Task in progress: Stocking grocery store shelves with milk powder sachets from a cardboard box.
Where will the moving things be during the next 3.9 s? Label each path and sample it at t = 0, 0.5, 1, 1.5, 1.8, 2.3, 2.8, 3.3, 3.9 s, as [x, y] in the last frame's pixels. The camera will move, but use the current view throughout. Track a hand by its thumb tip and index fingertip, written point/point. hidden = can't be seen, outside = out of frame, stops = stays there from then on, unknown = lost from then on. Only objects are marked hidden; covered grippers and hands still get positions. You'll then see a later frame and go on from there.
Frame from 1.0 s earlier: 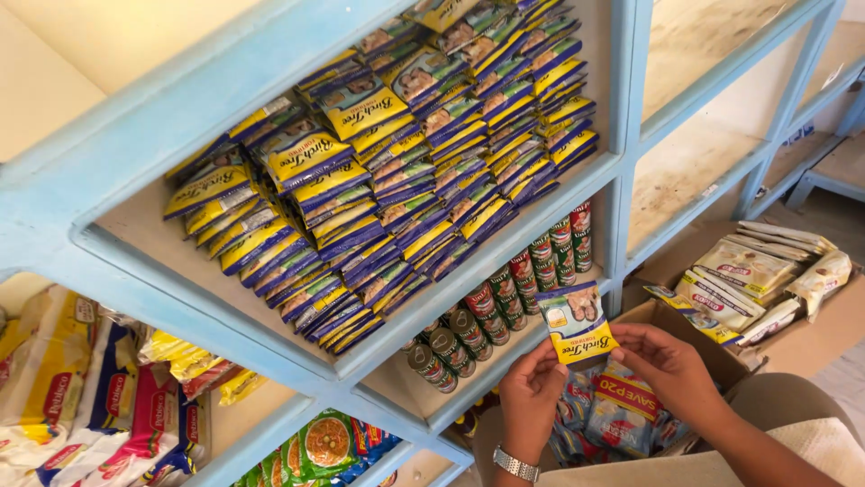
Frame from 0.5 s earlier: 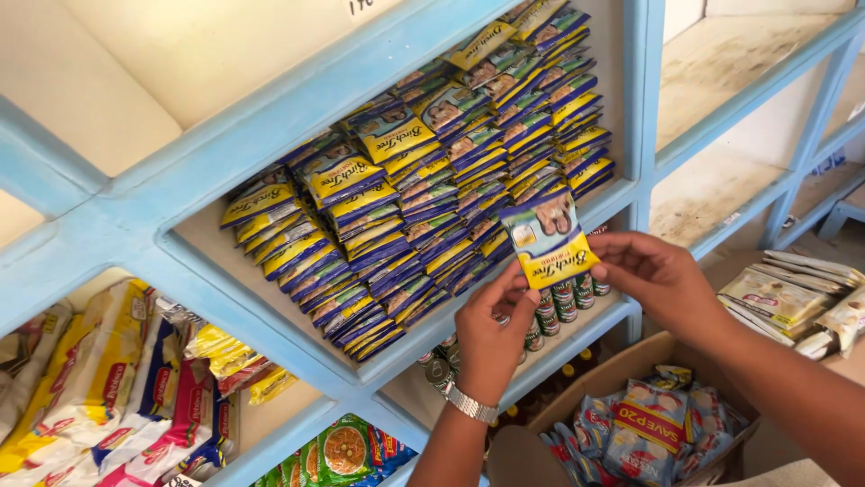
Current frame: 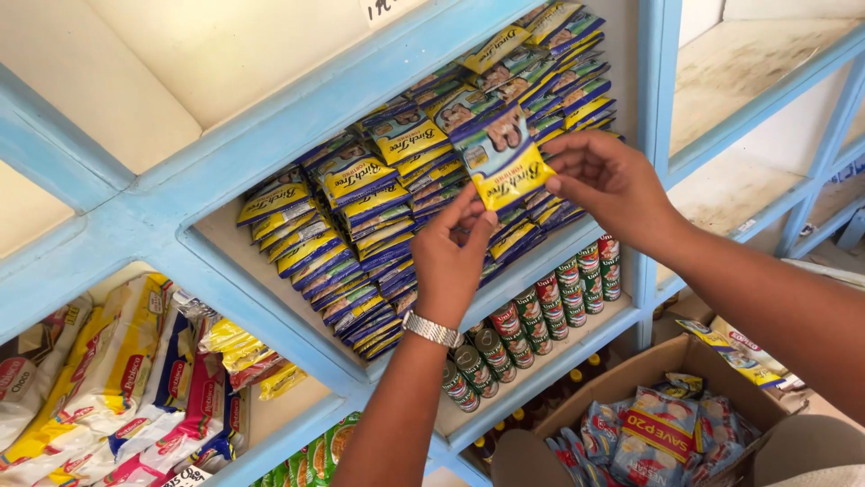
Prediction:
yellow and blue Birch Tree milk powder sachet: [501, 157] [458, 105] [447, 88] [443, 85] [445, 78] [445, 78] hidden hidden hidden
left hand: [493, 217]/[474, 183] [443, 140]/[432, 113] [436, 114]/[434, 102] [438, 107]/[428, 90] [466, 123]/[427, 70] [504, 161]/[472, 92] [563, 251]/[579, 213] [573, 382]/[570, 368] [606, 397]/[602, 388]
right hand: [555, 185]/[549, 152] [494, 108]/[488, 89] [478, 100]/[470, 80] [469, 95]/[457, 72] [473, 114]/[462, 50] [485, 124]/[487, 47] [551, 172]/[557, 143] [638, 338]/[628, 320] [669, 372]/[657, 358]

